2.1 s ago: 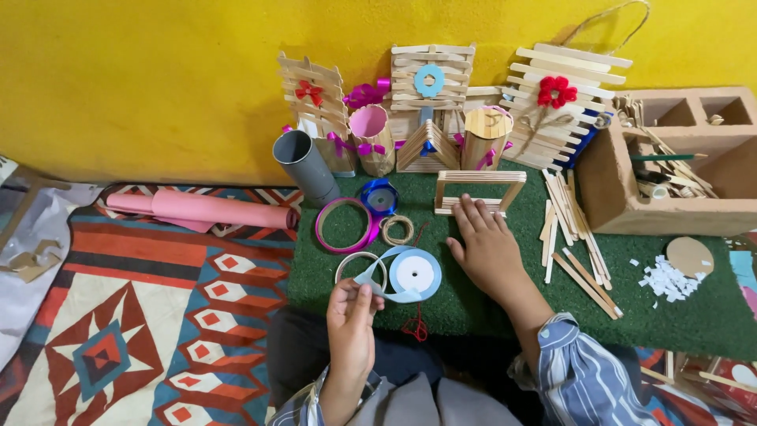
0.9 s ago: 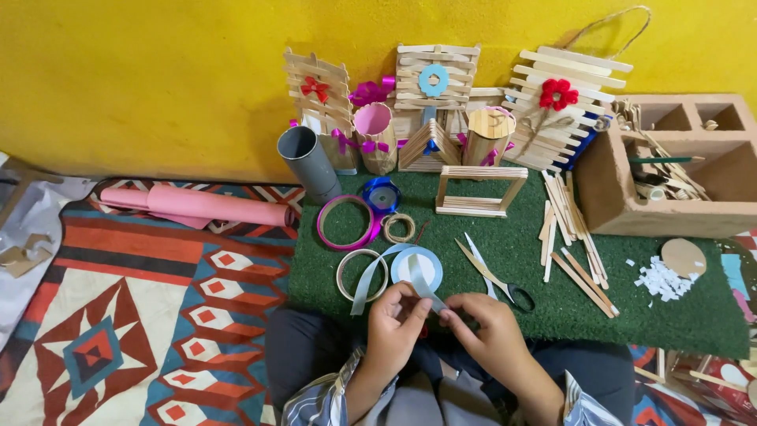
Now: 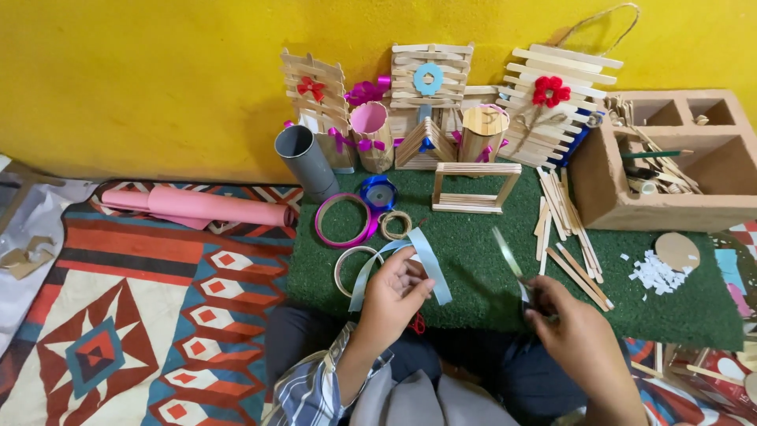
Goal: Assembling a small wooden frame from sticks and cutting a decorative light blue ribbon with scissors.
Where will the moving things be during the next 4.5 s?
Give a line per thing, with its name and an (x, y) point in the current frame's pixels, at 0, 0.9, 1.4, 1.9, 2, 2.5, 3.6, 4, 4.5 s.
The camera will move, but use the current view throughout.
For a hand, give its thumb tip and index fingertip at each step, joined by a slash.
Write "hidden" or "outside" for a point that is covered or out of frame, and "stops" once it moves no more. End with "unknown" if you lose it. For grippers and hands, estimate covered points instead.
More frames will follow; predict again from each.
light blue ribbon piece: (431, 264) (440, 264) (439, 262) (437, 260) (437, 260) (425, 256) (463, 287) (442, 270) (457, 276)
black-handled scissors: (519, 280) (473, 327) (472, 326) (471, 327) (471, 327) (477, 344) (505, 316) (481, 344) (474, 335)
left hand: (430, 286)/(419, 249) (446, 295)/(426, 241) (445, 290)/(423, 239) (442, 287)/(418, 238) (441, 287)/(417, 238) (430, 278)/(409, 242) (464, 320)/(461, 290) (450, 307)/(443, 270) (456, 315)/(447, 270)
right hand: (535, 321)/(531, 286) (462, 363)/(463, 338) (459, 362)/(468, 343) (455, 362)/(470, 343) (455, 362)/(469, 342) (464, 367)/(464, 334) (481, 330)/(488, 308) (468, 378)/(469, 348) (466, 369)/(453, 338)

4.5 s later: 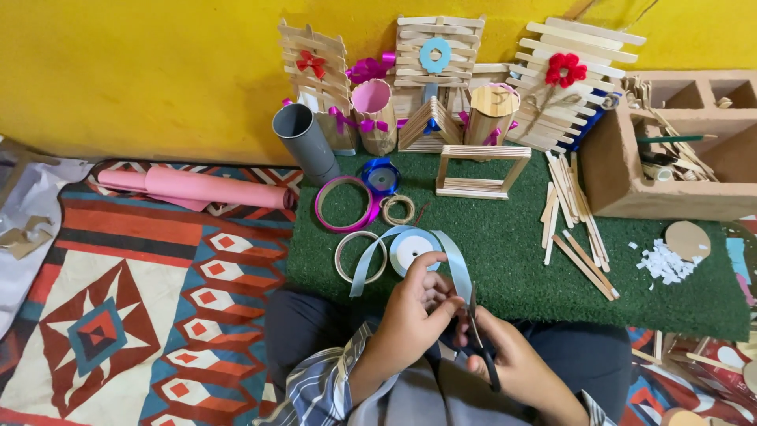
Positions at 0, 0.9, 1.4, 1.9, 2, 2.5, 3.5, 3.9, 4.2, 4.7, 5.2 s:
light blue ribbon piece: (458, 265) (455, 258) (457, 257) (461, 265) (462, 265) (459, 264) (435, 253) (438, 251) (438, 249) (438, 253) (464, 268)
black-handled scissors: (474, 327) (472, 324) (470, 320) (473, 326) (473, 326) (471, 323) (494, 329) (487, 335) (482, 333) (478, 332) (476, 325)
left hand: (456, 305)/(448, 259) (453, 303)/(447, 256) (454, 302)/(448, 256) (458, 306)/(449, 258) (458, 307)/(451, 259) (455, 305)/(451, 269) (437, 274)/(434, 268) (440, 274)/(437, 268) (440, 278)/(437, 267) (440, 279)/(436, 266) (456, 294)/(454, 273)
right hand: (465, 361)/(452, 328) (454, 358)/(463, 342) (452, 357)/(462, 341) (460, 359)/(446, 317) (459, 358)/(447, 316) (452, 354)/(461, 339) (477, 356)/(484, 331) (483, 383)/(484, 360) (476, 378)/(479, 358) (470, 374)/(476, 354) (462, 355)/(463, 336)

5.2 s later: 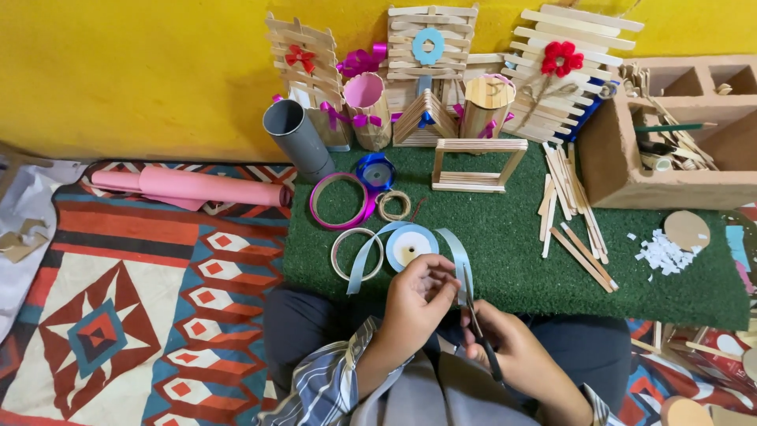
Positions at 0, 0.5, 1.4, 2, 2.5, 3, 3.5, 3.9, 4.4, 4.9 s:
light blue ribbon piece: (461, 263) (463, 265) (455, 258) (430, 247) (431, 246) (432, 246) (445, 253) (458, 266) stops
black-handled scissors: (474, 319) (476, 320) (472, 316) (494, 320) (486, 325) (483, 328) (480, 321) (479, 328) (479, 326) (476, 321)
left hand: (454, 289)/(452, 268) (457, 292)/(455, 269) (453, 282)/(450, 265) (428, 259)/(425, 254) (434, 263)/(428, 249) (434, 264)/(428, 251) (446, 277)/(437, 257) (454, 287)/(447, 264) (453, 287)/(445, 263) (449, 282)/(444, 261)
right hand: (461, 350)/(462, 331) (461, 348)/(459, 329) (451, 349)/(467, 335) (481, 356)/(492, 332) (481, 370)/(490, 349) (481, 379)/(490, 353) (468, 364)/(478, 339) (461, 354)/(463, 327) (459, 351)/(468, 335) (453, 350)/(470, 332)

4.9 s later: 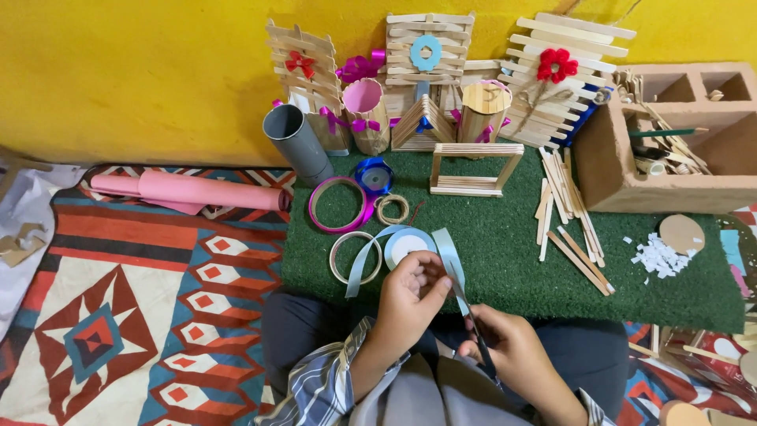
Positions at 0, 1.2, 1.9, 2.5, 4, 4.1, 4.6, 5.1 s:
light blue ribbon piece: (453, 265) (439, 262) (464, 278) (461, 280) (441, 269) (442, 270) (462, 281) (460, 280)
black-handled scissors: (474, 324) (492, 336) (487, 338) (485, 336) (490, 341) (490, 337) (486, 337) (481, 332)
left hand: (448, 285)/(443, 264) (441, 279)/(433, 266) (460, 298)/(453, 278) (456, 297)/(449, 276) (444, 285)/(441, 272) (446, 287)/(440, 278) (459, 298)/(453, 279) (457, 296)/(450, 276)
right hand: (452, 353)/(468, 335) (488, 379)/(492, 357) (469, 366)/(476, 338) (466, 364)/(469, 341) (491, 386)/(490, 361) (487, 381)/(488, 355) (470, 369)/(471, 336) (465, 360)/(473, 342)

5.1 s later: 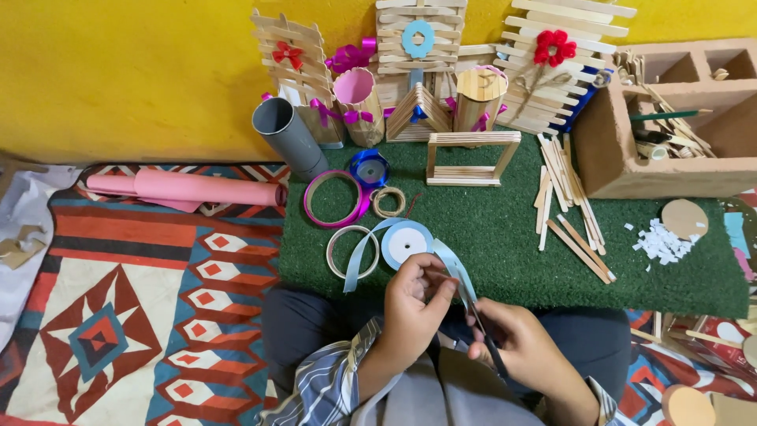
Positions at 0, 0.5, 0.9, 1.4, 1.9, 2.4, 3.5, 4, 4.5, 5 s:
light blue ribbon piece: (457, 271) (454, 269) (441, 265) (437, 261) (442, 263) (458, 275) (452, 272) (431, 256) (438, 261) (459, 277)
black-handled scissors: (479, 323) (479, 322) (496, 328) (489, 336) (484, 331) (484, 330) (480, 322) (532, 318) (486, 329) (486, 330)
left hand: (454, 288)/(446, 268) (451, 282)/(445, 269) (437, 271)/(433, 264) (437, 270)/(432, 263) (447, 280)/(437, 270) (456, 291)/(447, 272) (451, 283)/(449, 278) (430, 265)/(426, 258) (441, 279)/(430, 258) (455, 293)/(445, 270)
right hand: (462, 352)/(472, 333) (458, 351)/(476, 330) (485, 359)/(488, 322) (493, 389)/(492, 364) (473, 369)/(475, 339) (466, 360)/(477, 343) (458, 360)/(476, 332) (516, 356)/(515, 328) (483, 375)/(487, 349) (469, 359)/(480, 340)

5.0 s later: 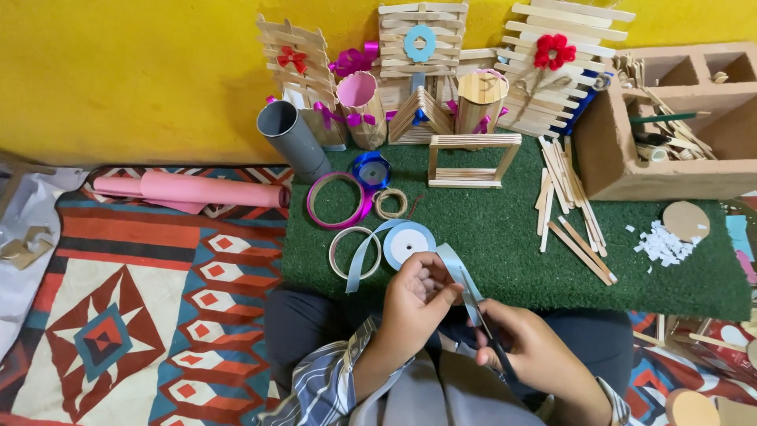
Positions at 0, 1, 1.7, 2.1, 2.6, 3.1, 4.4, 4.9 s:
light blue ribbon piece: (460, 276) (455, 272) (430, 258) (445, 263) (460, 271) (457, 270) (437, 256) (458, 272)
black-handled scissors: (486, 329) (482, 324) (535, 321) (487, 325) (479, 323) (477, 321) (486, 330) (481, 325)
left hand: (456, 292)/(446, 269) (450, 281)/(446, 276) (427, 263)/(423, 259) (444, 275)/(438, 269) (455, 286)/(448, 268) (454, 283)/(446, 267) (436, 268)/(432, 260) (457, 284)/(451, 281)
right hand: (470, 358)/(480, 339) (460, 353)/(478, 339) (526, 368)/(524, 343) (485, 374)/(487, 350) (462, 351)/(463, 324) (458, 351)/(469, 333) (487, 385)/(491, 359) (466, 358)/(467, 330)

